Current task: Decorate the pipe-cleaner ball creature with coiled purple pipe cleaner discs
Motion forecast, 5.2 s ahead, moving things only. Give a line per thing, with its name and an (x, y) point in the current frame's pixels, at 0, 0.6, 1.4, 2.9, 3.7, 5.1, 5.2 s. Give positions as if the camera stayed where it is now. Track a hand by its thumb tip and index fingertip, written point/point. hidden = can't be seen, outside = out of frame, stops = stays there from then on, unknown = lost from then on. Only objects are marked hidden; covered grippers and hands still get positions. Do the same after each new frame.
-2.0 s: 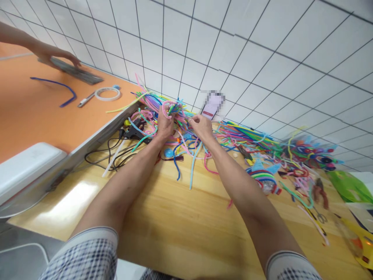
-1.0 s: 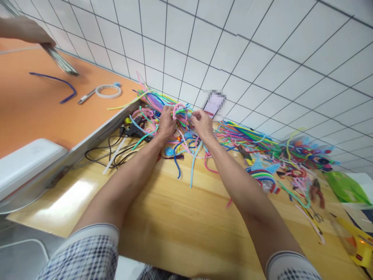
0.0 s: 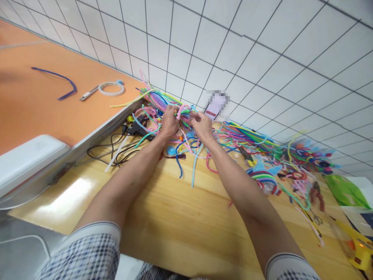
right hand: (192, 119)/(189, 117) (197, 117)/(194, 117) (192, 121)/(190, 122) (194, 120)/(191, 120) (199, 124)/(196, 125) (195, 126)/(193, 127) (196, 126)/(194, 127)

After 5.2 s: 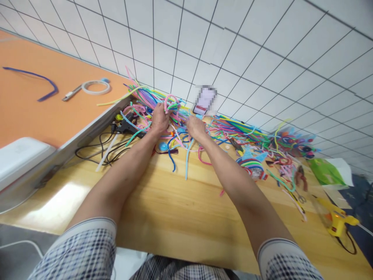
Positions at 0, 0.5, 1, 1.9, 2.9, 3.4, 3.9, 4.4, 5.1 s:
ball creature with blue ears: (252, 166) (252, 166) (252, 166) (252, 166) (252, 166) (252, 166) (252, 166) (252, 166) (237, 151)
purple pipe cleaner: hidden (222, 122) (285, 153) (271, 218) (222, 170) (229, 181) (240, 230) (284, 167) hidden
purple pipe cleaner: hidden (221, 123) (278, 152) (265, 216) (277, 189) (274, 189) (284, 191) stops
right hand: (187, 121)/(185, 122) (234, 132)/(233, 138) (308, 178)/(301, 184) (296, 230)/(291, 235) (307, 205)/(298, 206) (302, 195)/(299, 191) (239, 212)/(232, 194) (272, 160)/(270, 163) unknown

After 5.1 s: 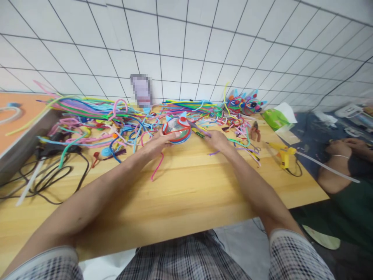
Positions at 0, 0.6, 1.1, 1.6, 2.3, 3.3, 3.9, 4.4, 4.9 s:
ball creature with blue ears: (177, 129) (175, 123) (191, 129) stops
yellow-handled pliers: (195, 136) (190, 136) (187, 145) stops
left hand: (181, 132)/(179, 127) (180, 128)/(175, 120) (192, 143)/(182, 121) unknown

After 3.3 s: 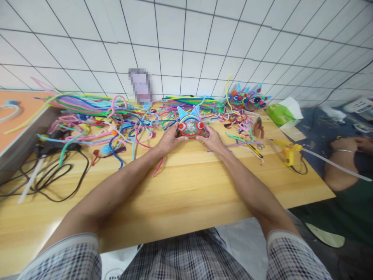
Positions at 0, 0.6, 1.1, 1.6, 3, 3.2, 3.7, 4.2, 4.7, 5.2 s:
purple pipe cleaner: hidden hidden hidden (227, 115) (204, 140) (201, 141) (200, 160) (195, 158) (221, 159) (226, 159)
light blue pipe cleaner: (135, 142) (135, 142) (135, 142) (135, 142) (129, 131) stops
left hand: (189, 138)/(185, 127) (188, 137)/(185, 125) (188, 136)/(185, 124) (188, 139)/(182, 118) (130, 95)/(130, 101) (165, 119)/(163, 121) (193, 163)/(193, 166) (185, 160)/(188, 164) (184, 161)/(183, 167) (187, 158)/(187, 162)
right hand: (196, 137)/(196, 125) (195, 136)/(196, 127) (195, 137)/(196, 128) (224, 113)/(218, 114) (210, 144)/(204, 143) (210, 146)/(204, 145) (201, 160)/(194, 159) (193, 157)/(191, 160) (191, 159)/(190, 162) (192, 156)/(190, 158)

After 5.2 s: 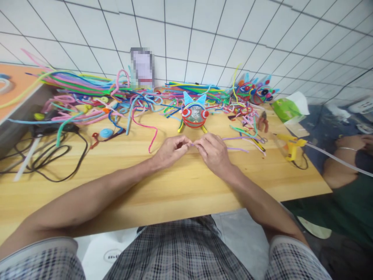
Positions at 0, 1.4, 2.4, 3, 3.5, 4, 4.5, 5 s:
purple pipe cleaner: (230, 149) (230, 150) (230, 157) (231, 161) (238, 170) (240, 171) (229, 162) (217, 151)
left hand: (190, 146)/(190, 150) (193, 149)/(189, 151) (194, 147)/(189, 148) (194, 147)/(189, 149) (195, 142)/(191, 144) (195, 146)/(190, 147) (193, 145)/(189, 147) (185, 127)/(181, 131)
right hand: (195, 144)/(193, 146) (196, 146)/(194, 149) (195, 145)/(193, 149) (196, 146)/(194, 150) (193, 145)/(194, 147) (194, 146)/(194, 148) (195, 145)/(195, 147) (186, 129)/(189, 132)

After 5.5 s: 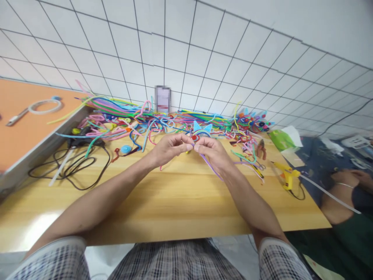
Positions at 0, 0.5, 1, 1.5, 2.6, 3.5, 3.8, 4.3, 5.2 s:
purple pipe cleaner: (210, 165) (210, 166) (217, 171) (223, 169) (223, 177) (219, 174) (208, 172) (224, 178) (224, 177)
left hand: (195, 146)/(192, 147) (203, 138)/(195, 141) (207, 145)/(200, 144) (206, 150)/(200, 150) (206, 148)/(200, 147) (205, 149)/(200, 149) (207, 140)/(200, 143) (209, 148)/(202, 147) (208, 145)/(202, 146)
right hand: (192, 147)/(197, 149) (198, 143)/(202, 147) (203, 146)/(206, 149) (202, 149)/(207, 153) (203, 147)/(205, 151) (202, 148)/(206, 153) (203, 142)/(205, 148) stops

